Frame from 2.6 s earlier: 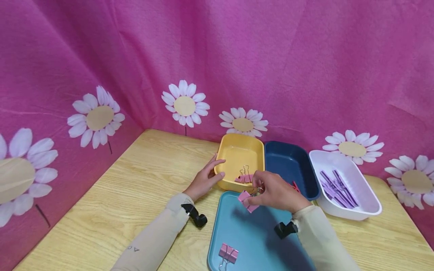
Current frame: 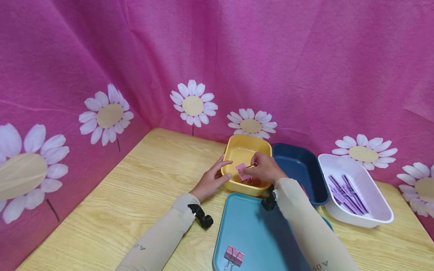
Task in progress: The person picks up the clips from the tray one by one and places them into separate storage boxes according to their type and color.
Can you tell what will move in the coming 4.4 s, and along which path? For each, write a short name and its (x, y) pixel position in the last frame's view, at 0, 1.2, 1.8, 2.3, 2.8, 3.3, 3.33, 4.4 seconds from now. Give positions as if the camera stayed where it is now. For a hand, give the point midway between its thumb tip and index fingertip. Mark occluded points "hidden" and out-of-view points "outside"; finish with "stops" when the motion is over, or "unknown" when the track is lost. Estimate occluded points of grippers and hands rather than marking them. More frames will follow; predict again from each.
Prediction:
right hand: (248, 167) (250, 165) (254, 172) (252, 182) (249, 196) (246, 211) (246, 212) (234, 244)

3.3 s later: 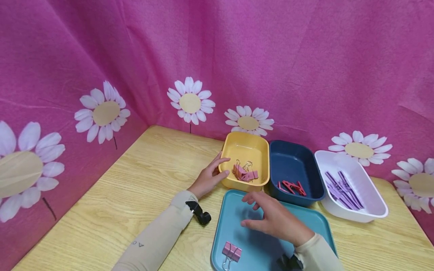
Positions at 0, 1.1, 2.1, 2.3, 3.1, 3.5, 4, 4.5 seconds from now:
pink binder clip: (231, 252) (231, 252) (232, 253) (232, 254) (233, 254) (233, 252) (236, 246) (238, 236)
right hand: (243, 209) (232, 240) (229, 251) (230, 252) (230, 251) (231, 248) (233, 243) (236, 233)

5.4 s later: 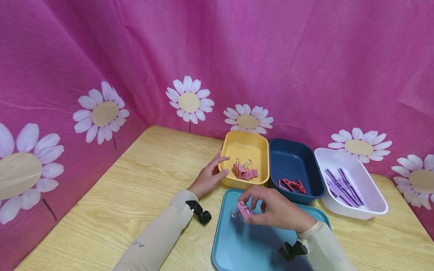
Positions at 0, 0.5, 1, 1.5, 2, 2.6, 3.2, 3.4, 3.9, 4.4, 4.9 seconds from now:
pink binder clip: (244, 211) (249, 194) (250, 185) (252, 178) (254, 173) (255, 172) (255, 172) (255, 172) (254, 172) (251, 173) (251, 174)
right hand: (243, 207) (248, 192) (248, 183) (252, 178) (254, 171) (256, 170) stops

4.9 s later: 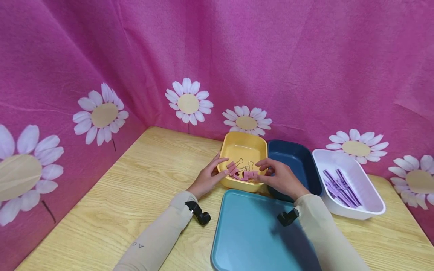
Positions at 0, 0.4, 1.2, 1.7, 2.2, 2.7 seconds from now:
right hand: (257, 171) (275, 174) (311, 180) (313, 177) (306, 175) (319, 177)

